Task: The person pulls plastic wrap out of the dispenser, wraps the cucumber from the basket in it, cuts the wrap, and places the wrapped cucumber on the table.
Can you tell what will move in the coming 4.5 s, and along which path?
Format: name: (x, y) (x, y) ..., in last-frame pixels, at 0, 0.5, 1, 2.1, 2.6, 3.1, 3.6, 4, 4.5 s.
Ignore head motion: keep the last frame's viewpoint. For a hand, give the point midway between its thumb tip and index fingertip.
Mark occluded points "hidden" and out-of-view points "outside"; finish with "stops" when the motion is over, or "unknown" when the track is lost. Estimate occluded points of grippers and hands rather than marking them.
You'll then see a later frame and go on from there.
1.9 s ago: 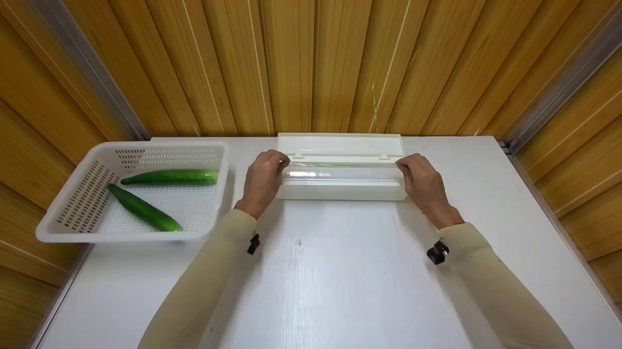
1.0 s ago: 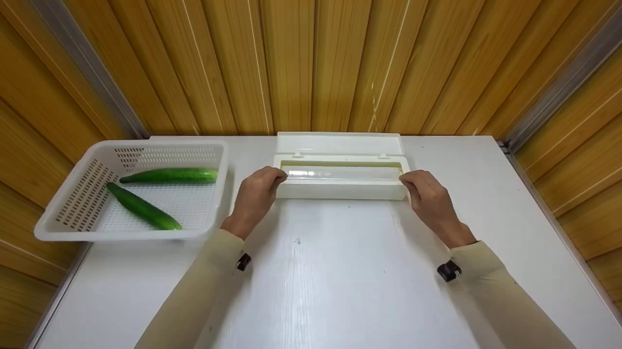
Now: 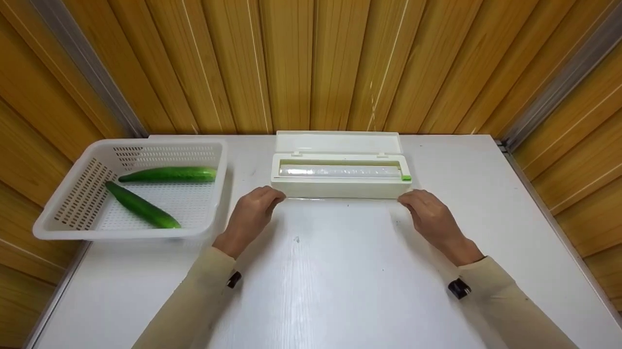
clear plastic wrap: (341, 186) (341, 190) (342, 193) (342, 195) (342, 198) (342, 199) stops
left hand: (286, 202) (286, 209) (285, 215) (285, 218) (285, 222) (284, 223) (284, 226) (283, 230) (284, 233)
right hand: (408, 204) (408, 210) (407, 216) (412, 217) (411, 222) (413, 224) (415, 227) (415, 230) (416, 234)

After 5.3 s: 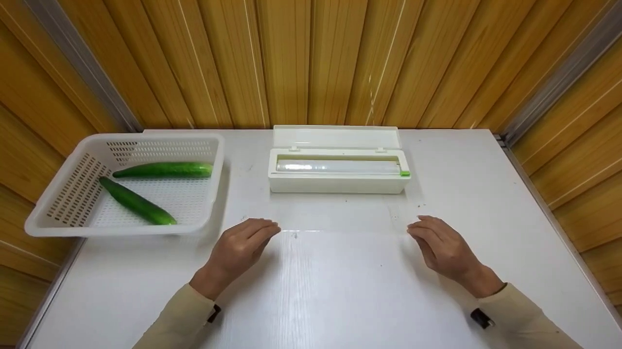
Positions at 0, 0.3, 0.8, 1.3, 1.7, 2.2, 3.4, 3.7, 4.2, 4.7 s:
clear plastic wrap: (342, 202) (342, 203) (342, 205) (342, 207) (343, 209) (343, 211) (344, 219) stops
left hand: (282, 233) (282, 235) (282, 240) (281, 245) (282, 248) (283, 255) (284, 271) stops
right hand: (418, 236) (419, 238) (420, 242) (422, 248) (423, 253) (425, 258) (423, 270) (420, 271) (414, 271) (408, 273)

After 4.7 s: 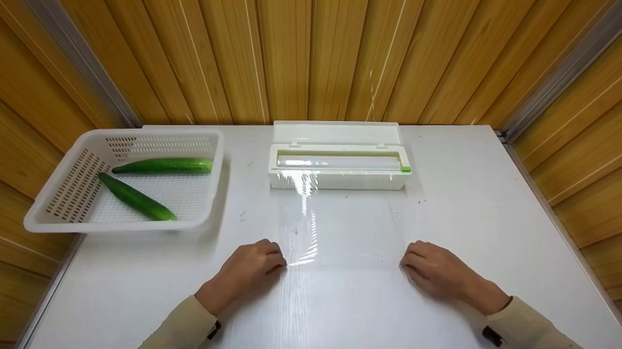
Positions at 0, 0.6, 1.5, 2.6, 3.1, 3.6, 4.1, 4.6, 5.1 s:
right hand: (408, 269) (418, 268) (426, 268) (409, 274) (405, 272) (404, 271) (400, 265) stops

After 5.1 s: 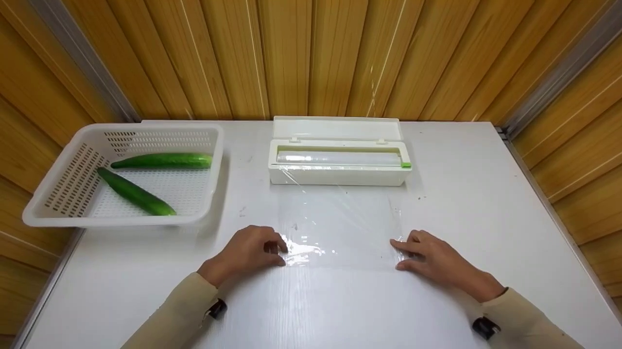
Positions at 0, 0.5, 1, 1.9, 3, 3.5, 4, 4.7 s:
green cucumber: (136, 194) (136, 194) (136, 194) (136, 194) (135, 193) (137, 194) (143, 188) (144, 161)
left hand: (290, 262) (280, 239) (252, 204) (180, 170) (158, 206) (165, 208) (171, 196) (181, 162)

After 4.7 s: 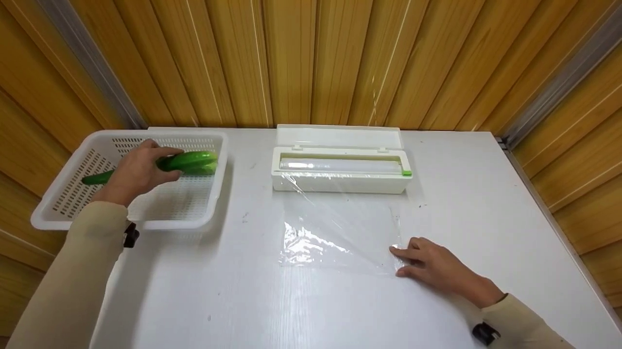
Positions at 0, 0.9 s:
green cucumber: (151, 167) (200, 153)
left hand: (186, 168) (229, 157)

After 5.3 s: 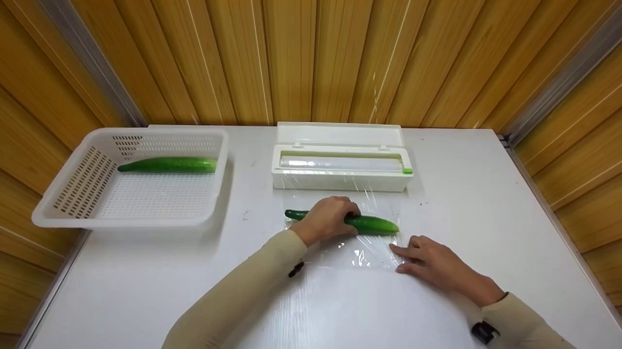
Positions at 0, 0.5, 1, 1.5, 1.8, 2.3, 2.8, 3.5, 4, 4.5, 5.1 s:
clear plastic wrap: (343, 223) (343, 223) (343, 223) (343, 223) (343, 222) (343, 218) (343, 220) (342, 220) (342, 214) (342, 209) (343, 208)
right hand: (400, 262) (400, 259) (406, 275) (407, 268) (409, 263) (417, 245) (414, 251) (407, 252) (410, 237) (407, 216) (401, 215)

